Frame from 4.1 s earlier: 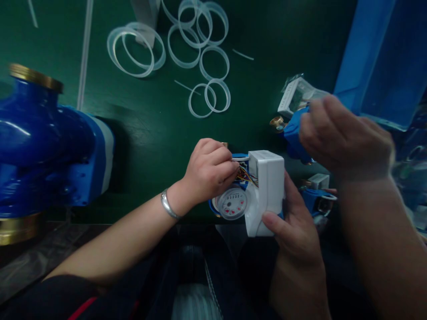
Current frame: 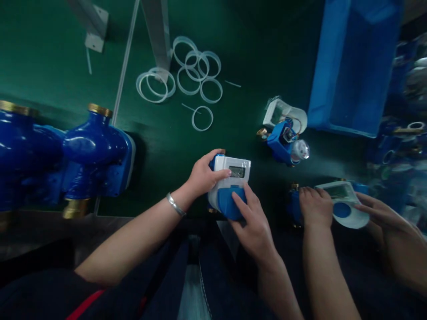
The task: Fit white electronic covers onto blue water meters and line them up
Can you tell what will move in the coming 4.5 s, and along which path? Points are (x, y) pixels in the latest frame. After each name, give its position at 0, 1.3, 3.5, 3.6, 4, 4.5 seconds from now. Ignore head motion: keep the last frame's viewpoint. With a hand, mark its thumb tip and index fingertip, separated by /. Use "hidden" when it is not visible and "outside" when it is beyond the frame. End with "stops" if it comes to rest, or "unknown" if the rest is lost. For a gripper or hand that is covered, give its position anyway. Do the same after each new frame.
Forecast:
blue water meter body: (219, 185) (158, 172) (149, 168) stops
blue water meter body: (285, 143) (285, 143) (207, 174) (207, 174) (206, 173) (203, 172)
translucent plastic ring: (202, 118) (202, 118) (209, 114) (210, 128) (213, 193) (208, 193)
left hand: (228, 171)/(222, 151) (113, 183)/(116, 178) (201, 170)/(196, 159) (200, 173)/(193, 162) (207, 187)/(208, 184) (207, 186)/(206, 183)
right hand: (236, 210)/(234, 189) (169, 173)/(172, 169) (215, 106)/(217, 104) unknown

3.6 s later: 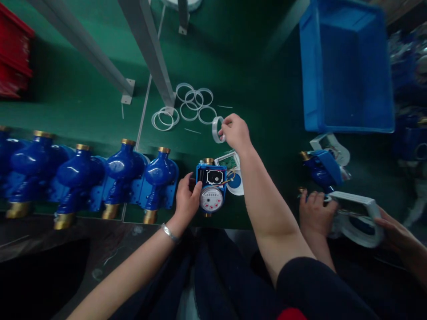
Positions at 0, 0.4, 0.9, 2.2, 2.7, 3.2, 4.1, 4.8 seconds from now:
blue water meter body: (211, 185) (210, 184) (207, 183) (210, 188) (215, 191) (215, 189) (221, 198) (222, 198)
white electronic cover: (232, 172) (232, 172) (232, 172) (243, 182) (248, 189) (254, 195) (262, 198) (255, 193)
translucent plastic ring: (208, 144) (213, 200) (209, 201) hidden hidden hidden hidden hidden
left hand: (200, 182)/(195, 174) (204, 193)/(207, 192) (205, 193)/(206, 191) (207, 196)/(209, 195) (214, 201)/(217, 199) (237, 209)/(229, 190) (228, 179)/(228, 177) (222, 177)/(228, 169)

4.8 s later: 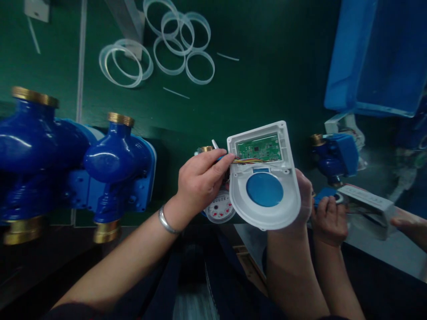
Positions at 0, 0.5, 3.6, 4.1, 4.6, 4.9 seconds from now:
white electronic cover: (261, 185) (259, 184) (263, 192) (262, 192) (258, 192) (249, 190)
left hand: (223, 168)/(235, 157) (220, 170)/(229, 166) (217, 164)/(226, 163) (232, 187)/(227, 157) (217, 169)/(220, 170) (213, 167)/(216, 173)

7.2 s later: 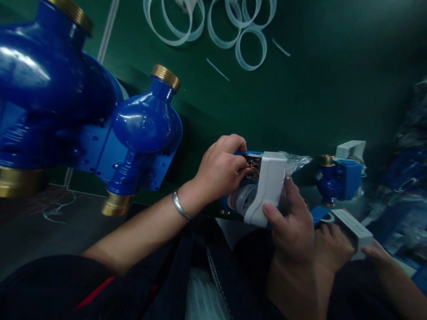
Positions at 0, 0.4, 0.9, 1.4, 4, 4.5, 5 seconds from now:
blue water meter body: (244, 182) (239, 180) (233, 177) (237, 177) hidden (207, 163) (207, 163)
white electronic cover: (268, 188) (257, 184) (252, 181) (254, 176) hidden hidden hidden
blue water meter body: (339, 179) (339, 179) (339, 179) (339, 179) (339, 179) (321, 163) (309, 152)
left hand: (254, 167)/(243, 171) (244, 163)/(239, 172) (231, 162)/(225, 144) (253, 181)/(234, 142) (238, 248)/(230, 231) (215, 251)/(203, 230) (242, 84)/(220, 84)
right hand: (262, 201)/(281, 172) (247, 197)/(271, 168) (240, 194)/(265, 169) (231, 193)/(264, 170) unknown

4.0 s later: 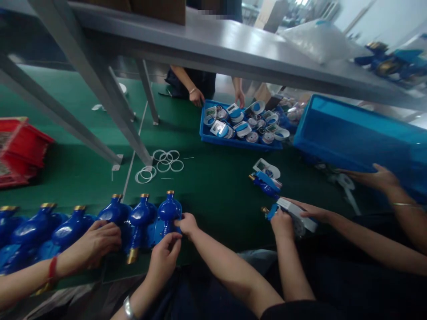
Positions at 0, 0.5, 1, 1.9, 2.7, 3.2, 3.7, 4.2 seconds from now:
blue water meter body: (266, 183) (259, 180) (253, 177) (207, 211) (204, 212) (201, 212) stops
white electronic cover: (268, 168) (268, 168) (262, 167) (206, 181) (206, 181) (206, 181) (206, 181) (211, 186)
translucent plastic ring: (143, 176) (143, 176) (143, 176) (157, 175) (209, 219) (207, 221) (206, 220) hidden
left hand: (181, 239)/(183, 238) (173, 246)/(172, 246) (154, 190)/(154, 190) (162, 172)/(164, 172) (205, 210)/(204, 211) (202, 210)/(202, 214) stops

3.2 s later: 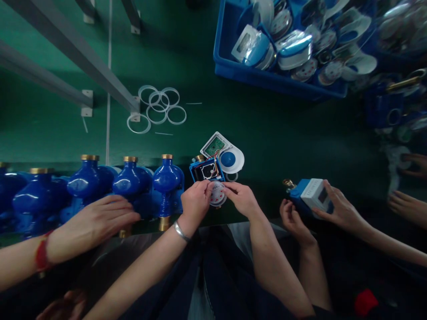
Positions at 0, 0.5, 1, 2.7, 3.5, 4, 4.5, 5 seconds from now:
blue water meter body: (209, 179) (209, 179) (210, 179) (220, 192) (223, 192) (221, 192) (221, 194) (217, 194)
white electronic cover: (223, 152) (223, 152) (226, 153) (261, 168) (257, 190) (252, 189) (247, 188) (235, 189)
left hand: (211, 184)/(210, 185) (211, 183)/(209, 185) (210, 184)/(208, 186) (224, 151)/(221, 151) (219, 172)/(219, 170) (223, 174)/(221, 169) (218, 178)/(218, 175) (229, 195)/(221, 175)
right hand: (235, 192)/(229, 185) (222, 187)/(219, 185) (231, 150)/(226, 143) (255, 177)/(259, 167) (257, 186)/(248, 178) unknown

